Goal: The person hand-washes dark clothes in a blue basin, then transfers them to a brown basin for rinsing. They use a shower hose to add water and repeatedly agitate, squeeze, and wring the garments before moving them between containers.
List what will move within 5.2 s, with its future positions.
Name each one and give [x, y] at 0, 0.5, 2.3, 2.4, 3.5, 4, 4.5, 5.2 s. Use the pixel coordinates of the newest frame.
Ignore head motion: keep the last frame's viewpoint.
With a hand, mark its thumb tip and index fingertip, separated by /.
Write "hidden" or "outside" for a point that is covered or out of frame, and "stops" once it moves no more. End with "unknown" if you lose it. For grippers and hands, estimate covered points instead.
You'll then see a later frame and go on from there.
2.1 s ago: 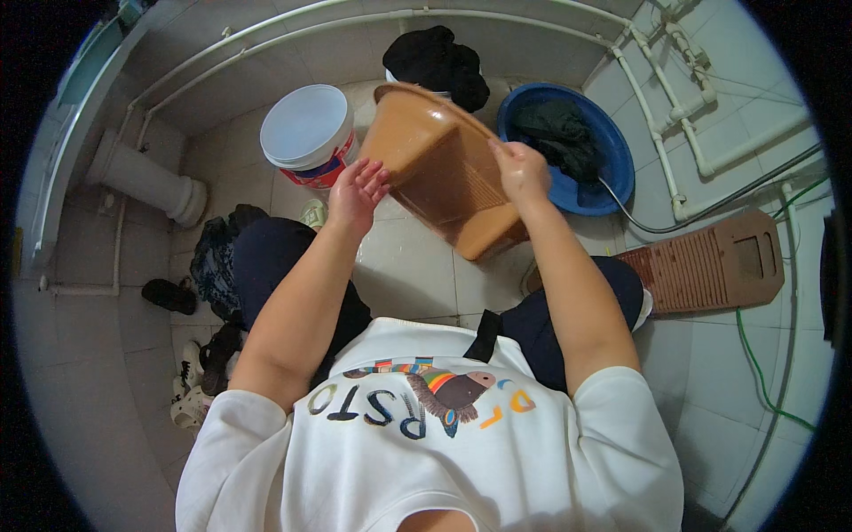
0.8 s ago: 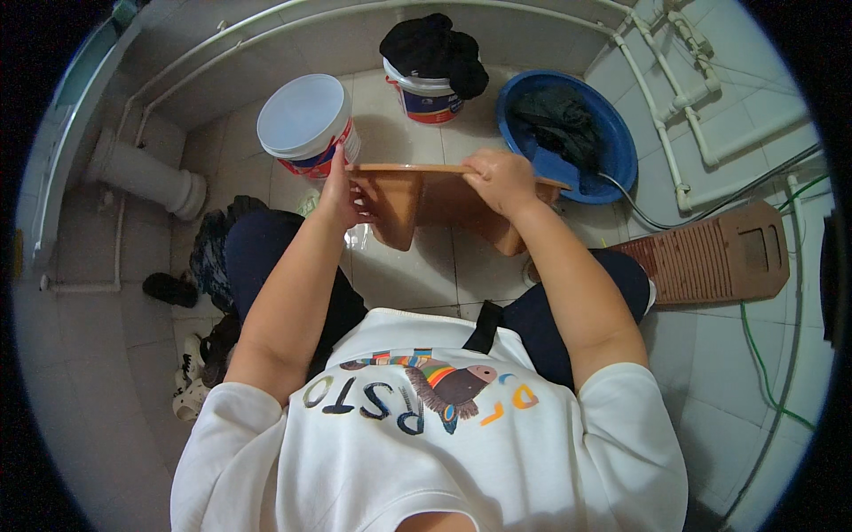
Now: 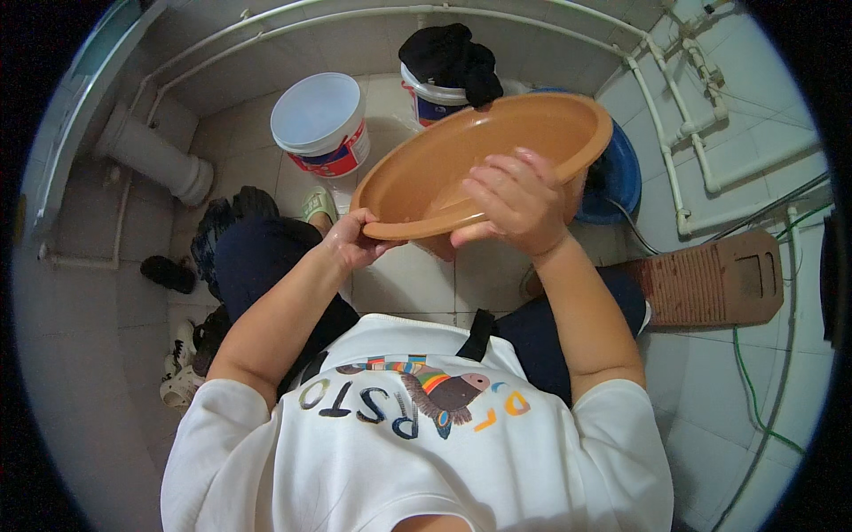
brown plastic basin: [479, 162] [501, 182] [442, 187] [442, 188] [455, 183] [443, 184] [448, 180] [501, 153]
metal shower hose: [712, 237] [712, 237] [681, 251] [679, 246] [592, 164] [597, 194] [603, 197] [623, 207]
left hand: [375, 219]/[392, 220] [400, 236]/[403, 234] [366, 151]/[363, 145] [366, 152]/[363, 146] [383, 162]/[374, 161] [369, 151]/[359, 151] [379, 145]/[372, 143] [483, 112]/[481, 108]
right hand: [463, 220]/[482, 181] [624, 157]/[615, 150] [616, 223]/[628, 222] [615, 221]/[626, 220] [513, 167]/[508, 167] [512, 215]/[508, 215] [519, 221]/[513, 221] [525, 209]/[524, 208]

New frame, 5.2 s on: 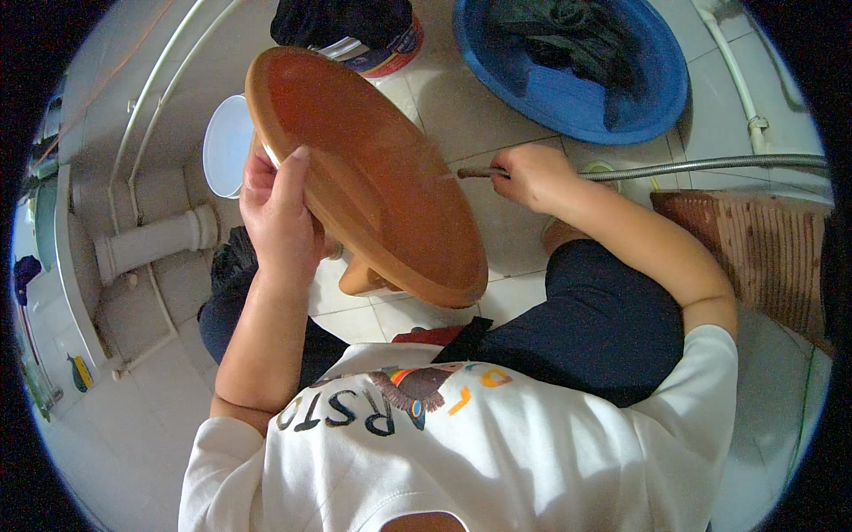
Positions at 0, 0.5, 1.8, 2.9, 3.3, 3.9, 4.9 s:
brown plastic basin: [369, 180] [360, 195] outside outside outside [552, 24] [561, 44]
blue plastic basin: [572, 56] [572, 56] [572, 56] [530, 100] [471, 145] [436, 182] [436, 184]
metal shower hose: [652, 169] [680, 182] [728, 216] [733, 196] [741, 207] [736, 221] [708, 151]
left hand: [296, 148]/[297, 134] [216, 201]/[216, 195] outside [449, 131]/[443, 137] [373, 204]/[370, 208] [365, 264]/[367, 276] [365, 265]/[356, 275]
right hand: [498, 179]/[501, 170] [495, 173]/[477, 170] [616, 55]/[594, 41] [652, 39]/[647, 42] [655, 46]/[654, 49] [644, 88]/[643, 92] [600, 106]/[594, 99]

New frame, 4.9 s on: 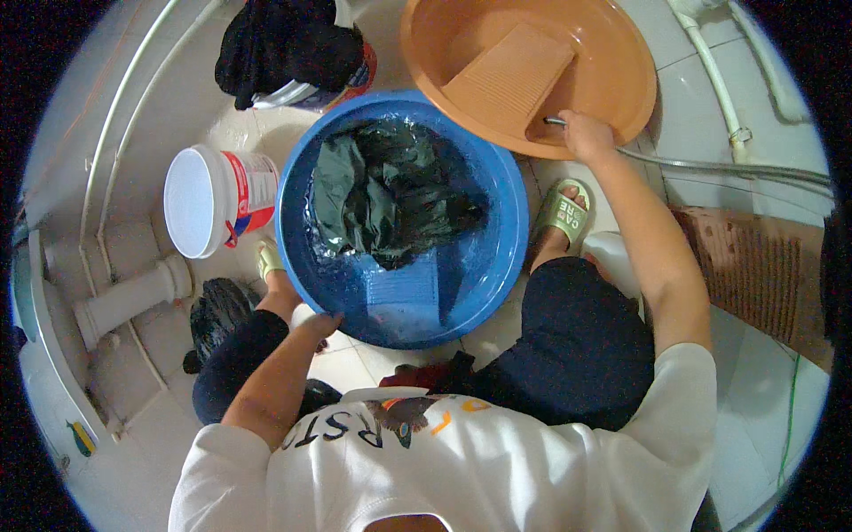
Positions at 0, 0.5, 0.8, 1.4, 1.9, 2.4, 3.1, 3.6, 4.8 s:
blue plastic basin: [402, 219] [404, 218] [404, 218] [404, 218] [404, 218] [411, 220] [393, 237] [386, 232] [386, 232]
metal shower hose: [686, 165] [671, 172] [676, 193] [685, 183] [662, 162] [664, 113] [717, 175] [718, 184] [721, 164]
dark green garment: [386, 190] [395, 188] [381, 215] [380, 210] [377, 206] [379, 211] [379, 211] [357, 239] [353, 235]
left hand: [341, 315]/[334, 324] [395, 206]/[372, 165] [371, 235]/[347, 226] [359, 228]/[342, 206] [365, 214]/[346, 193] [319, 147]/[307, 135] [279, 219]/[268, 207] [314, 219]/[301, 201] [335, 226]/[314, 207]
right hand: [569, 126]/[562, 118] [568, 133]/[558, 122] [583, 140]/[577, 130] [591, 125]/[594, 115] [575, 128]/[569, 119] [547, 154]/[550, 135] [604, 172]/[602, 159] [604, 117]/[609, 111] [601, 129]/[602, 126]

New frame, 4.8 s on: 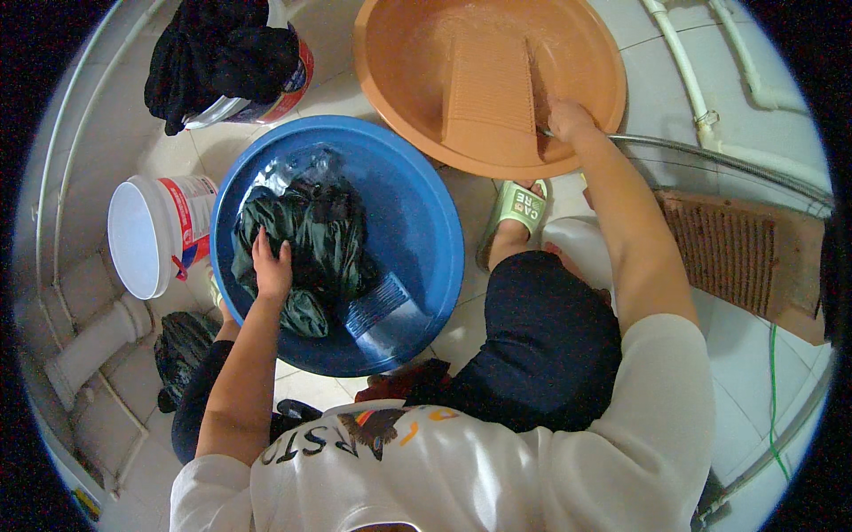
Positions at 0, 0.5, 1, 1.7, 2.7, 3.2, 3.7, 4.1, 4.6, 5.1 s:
metal shower hose: [686, 148] [682, 136] [579, 129] stops
dark green garment: [304, 253] [308, 252] [318, 264] [320, 279] stops
blue garment: [300, 173] [300, 173] [300, 173] [304, 188] [302, 200] [285, 211] [269, 224] [297, 202] [279, 226] [291, 233]
left hand: [284, 245]/[260, 228] [290, 238]/[257, 215] [339, 309]/[336, 296] [274, 217]/[275, 221] [299, 222]/[267, 203] [258, 201]/[280, 194] [258, 211]/[279, 198] [304, 232]/[285, 205] [253, 206]/[273, 195] [257, 209]/[282, 200]
right hand: [554, 114]/[554, 111] [559, 107]/[560, 102] [349, 184]/[338, 177] [331, 191]/[340, 171] [329, 201]/[307, 172] [277, 212]/[271, 194] [268, 262]/[256, 243] [322, 224]/[299, 195] [272, 233]/[260, 218] [284, 226]/[274, 208]

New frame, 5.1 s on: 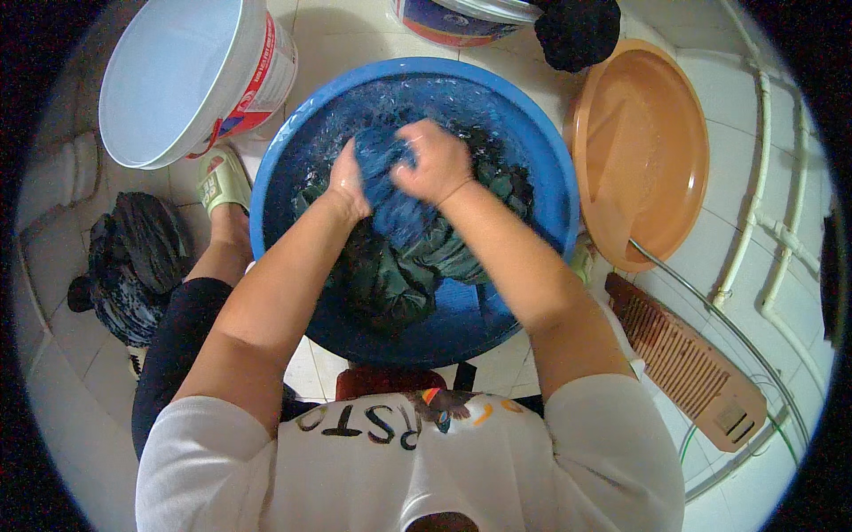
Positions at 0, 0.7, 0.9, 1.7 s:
blue garment: [389, 180] [408, 170] [409, 167] [456, 275]
left hand: [360, 124]/[390, 132] [386, 182]/[381, 144] [380, 175]/[373, 132] [398, 260]/[446, 191]
right hand: [396, 170]/[398, 142] [419, 169]/[425, 134] [436, 168]/[436, 146] [597, 305]/[604, 244]

